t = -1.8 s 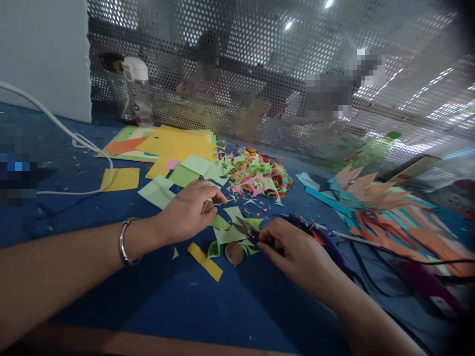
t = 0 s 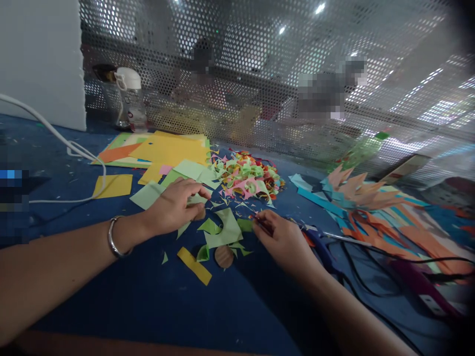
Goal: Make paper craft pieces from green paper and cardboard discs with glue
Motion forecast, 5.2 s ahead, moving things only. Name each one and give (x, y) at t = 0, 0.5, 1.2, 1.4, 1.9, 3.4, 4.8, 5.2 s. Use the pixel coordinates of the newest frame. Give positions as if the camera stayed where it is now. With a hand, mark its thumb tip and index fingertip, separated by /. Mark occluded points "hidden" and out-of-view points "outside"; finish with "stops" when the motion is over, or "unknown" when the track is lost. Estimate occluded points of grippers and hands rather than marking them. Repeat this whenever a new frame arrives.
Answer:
small thread snips: (261, 224) (276, 212) (271, 157) (276, 160) (267, 190) (253, 212) (238, 232) (238, 232)
yellow paper strip: (194, 265) (194, 265) (194, 265) (194, 265) (194, 265) (194, 275) (192, 276) (208, 254)
green paper scrap: (245, 225) (253, 210) hidden hidden hidden hidden hidden hidden
left hand: (201, 204)/(207, 201) (195, 193)/(205, 192) (186, 193)/(193, 196) (176, 187)/(182, 192) (158, 186)/(169, 189) (175, 256)/(186, 260) (180, 256)/(181, 258) (191, 245)/(191, 240)
right hand: (252, 223)/(255, 228) (265, 214)/(268, 221) (266, 162)/(267, 168) (270, 164)/(270, 171) (258, 200)/(257, 202) (243, 216)/(246, 220) (228, 234)/(234, 242) (227, 235)/(235, 244)

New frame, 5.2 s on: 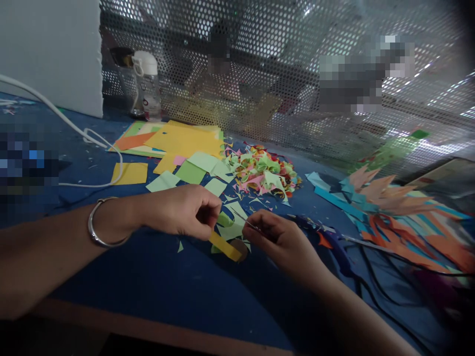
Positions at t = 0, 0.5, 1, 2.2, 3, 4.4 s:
yellow paper strip: (223, 245) (233, 230) (233, 216) (225, 203) (225, 205) (226, 208)
left hand: (207, 235)/(208, 231) (215, 221)/(213, 215) (244, 226)/(235, 215) (231, 206)/(220, 204) (231, 207)/(222, 206) (238, 213)/(226, 205)

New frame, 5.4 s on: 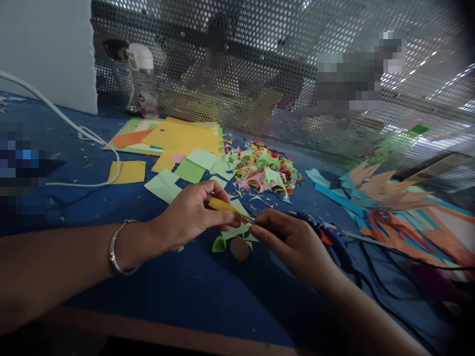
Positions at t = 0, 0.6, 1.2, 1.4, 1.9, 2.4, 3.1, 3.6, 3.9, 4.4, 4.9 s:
yellow paper strip: (227, 210) (227, 210) (227, 212) (228, 212) (228, 214) (233, 213) (233, 214) (233, 215) stops
left hand: (239, 216)/(227, 205) (240, 217)/(228, 205) (241, 222)/(230, 207) (242, 221)/(230, 207) (241, 223)/(231, 209) (240, 216)/(231, 212) (242, 219)/(234, 218) (241, 221)/(232, 218) (245, 223)/(232, 220) (246, 226)/(231, 223) (243, 220)/(231, 220)

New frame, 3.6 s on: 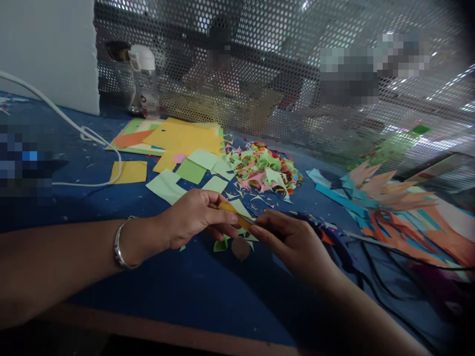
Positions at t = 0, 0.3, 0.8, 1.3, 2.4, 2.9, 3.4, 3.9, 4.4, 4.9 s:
yellow paper strip: (235, 215) (234, 215) (234, 218) (237, 216) (235, 217) (236, 218) (239, 219) (240, 221) (241, 223) (242, 225)
left hand: (243, 220)/(233, 217) (247, 222)/(234, 220) (247, 225)/(233, 223) (244, 219)/(232, 219) (250, 223)/(232, 222) (252, 224)/(234, 224) (249, 223)/(238, 226) (249, 222)/(237, 227) (249, 225)/(238, 229) (251, 226)/(240, 231)

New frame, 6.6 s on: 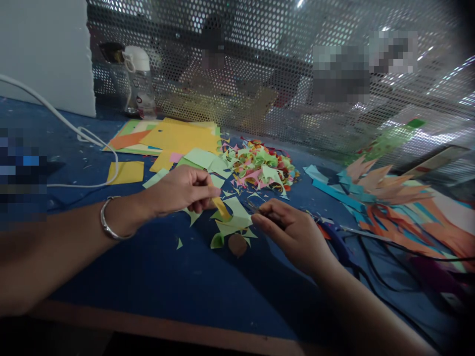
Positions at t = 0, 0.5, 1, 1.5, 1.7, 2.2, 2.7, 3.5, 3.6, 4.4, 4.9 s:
small thread snips: (261, 213) (268, 209) (267, 211) (255, 225) (251, 226) (235, 221) (240, 224) (248, 228) stops
yellow paper strip: (221, 209) hidden hidden hidden hidden hidden (209, 191) stops
thin yellow paper sliver: hidden hidden hidden (241, 198) (241, 194) (239, 194) (244, 201) (244, 215) (244, 215) (245, 216) (245, 219)
left hand: (225, 192)/(211, 199) (228, 222)/(230, 223) (227, 210)/(227, 215) (235, 203)/(232, 198) (237, 203)/(229, 196) (239, 205)/(226, 197) (246, 213)/(228, 208) (246, 223)/(237, 214) (245, 223)/(238, 215) (246, 229)/(241, 218) (245, 230)/(240, 224)
right hand: (252, 216)/(262, 226) (256, 211)/(268, 221) (252, 213)/(265, 222) (246, 230)/(259, 232) (247, 231)/(261, 232) (243, 233)/(237, 223) (240, 237)/(233, 232) (251, 214)/(251, 219) (249, 215)/(249, 218) (249, 216)/(256, 214) (252, 217)/(256, 216)

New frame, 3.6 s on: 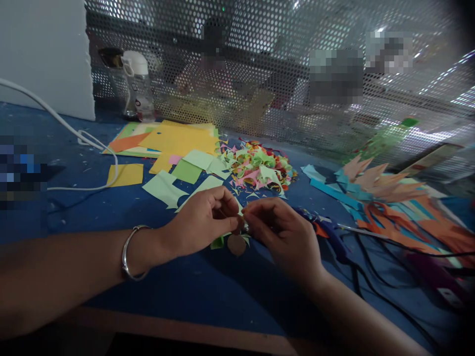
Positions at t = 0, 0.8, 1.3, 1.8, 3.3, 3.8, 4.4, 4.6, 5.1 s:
thin yellow paper sliver: (242, 215) (244, 216) (243, 219) (242, 219) (224, 186) (227, 196) (231, 201) (232, 205) hidden
thin blue pen: hidden hidden hidden hidden (257, 214) (258, 215) (258, 216) (258, 224) (250, 226)
left hand: (243, 223)/(236, 215) (244, 228)/(239, 217) (243, 230)/(239, 223) (244, 231)/(236, 218) (230, 193)/(222, 191) (234, 201)/(226, 197) (237, 210)/(230, 205) (237, 216)/(231, 209) (240, 227)/(234, 218)
right hand: (247, 215)/(248, 218) (247, 216)/(254, 214) (250, 216)/(254, 215) (249, 217)/(253, 215) (266, 221)/(266, 223) (274, 221)/(274, 227) (272, 223)/(275, 229) (266, 227)/(268, 230) (262, 230)/(262, 235)

